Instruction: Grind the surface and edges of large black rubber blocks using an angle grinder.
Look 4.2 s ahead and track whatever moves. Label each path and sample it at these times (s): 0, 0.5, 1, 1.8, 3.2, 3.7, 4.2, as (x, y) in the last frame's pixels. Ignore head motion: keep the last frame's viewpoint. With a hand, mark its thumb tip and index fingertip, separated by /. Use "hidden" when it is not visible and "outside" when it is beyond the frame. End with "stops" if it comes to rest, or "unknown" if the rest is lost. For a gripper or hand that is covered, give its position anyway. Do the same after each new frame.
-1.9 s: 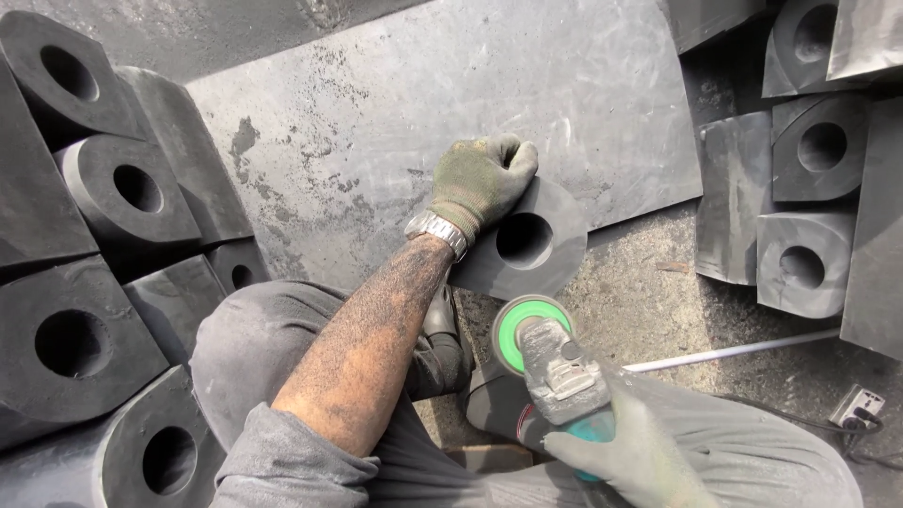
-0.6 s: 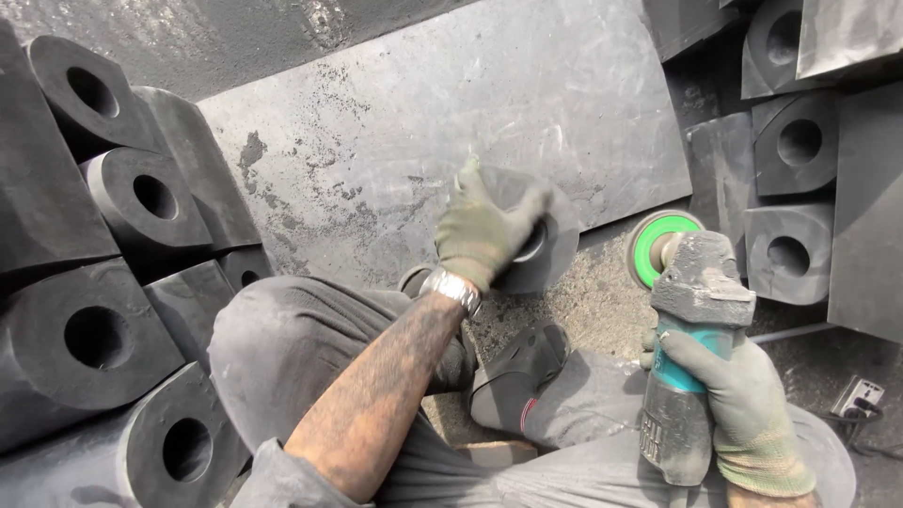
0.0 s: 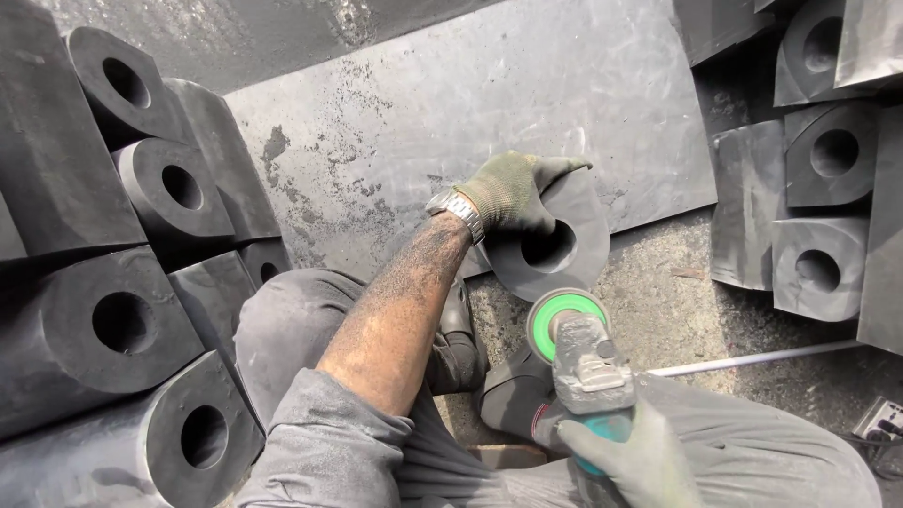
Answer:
angle grinder with green disc: (588, 377) (608, 367) (621, 361) (577, 371) (588, 383) (577, 390) (605, 382)
left hand: (555, 235)/(586, 163) (579, 178)/(579, 169) (580, 176)/(580, 170) (579, 175)/(576, 174) stops
right hand: (561, 424)/(586, 401) (578, 406)/(599, 396) (585, 399)/(597, 399) (566, 415)/(585, 384) (575, 424)/(587, 399) (564, 437)/(582, 398) (582, 426)/(600, 393)

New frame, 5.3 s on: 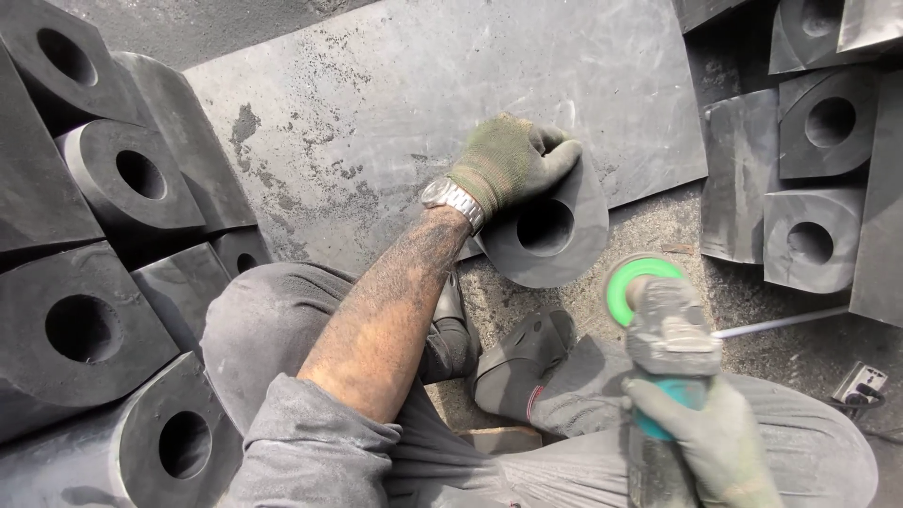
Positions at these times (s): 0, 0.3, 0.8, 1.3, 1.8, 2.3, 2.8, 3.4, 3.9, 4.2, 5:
angle grinder with green disc: (669, 347) (679, 352) (601, 371) (576, 350) (564, 318) (557, 302) (580, 302) (635, 333) (564, 312) (579, 321) (608, 353)
black rubber block with hole: (543, 224) (545, 229) (551, 219) (550, 213) (556, 208) (551, 215) (550, 215) (553, 215) (554, 213) (551, 213) (548, 220)
left hand: (574, 147)/(564, 151) (543, 211)/(491, 168) (533, 211)/(569, 134) (534, 210)/(560, 102) (547, 205)/(552, 119) (557, 134)/(555, 137) (556, 137)/(559, 138) (557, 134)/(562, 136) (558, 131)/(560, 134) (557, 132)/(559, 136) (554, 121)/(533, 142)
right hand: (630, 390)/(643, 380) (652, 393)/(649, 384) (577, 416)/(597, 394) (547, 397)/(569, 369) (544, 368)/(560, 331) (532, 349)/(555, 322) (557, 351)/(583, 339) (602, 379)/(634, 355) (545, 369)/(566, 332) (552, 369)/(583, 347) (585, 395)/(604, 371)

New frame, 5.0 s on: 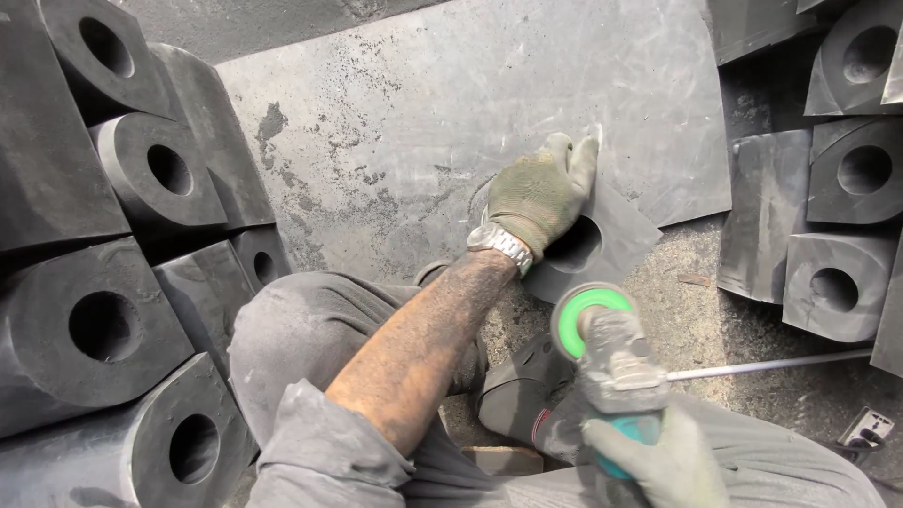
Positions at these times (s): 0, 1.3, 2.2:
angle grinder with green disc: (621, 378) (672, 333) (644, 362)
right hand: (596, 419)/(615, 395) (637, 384)/(643, 377) (630, 410)/(636, 376)

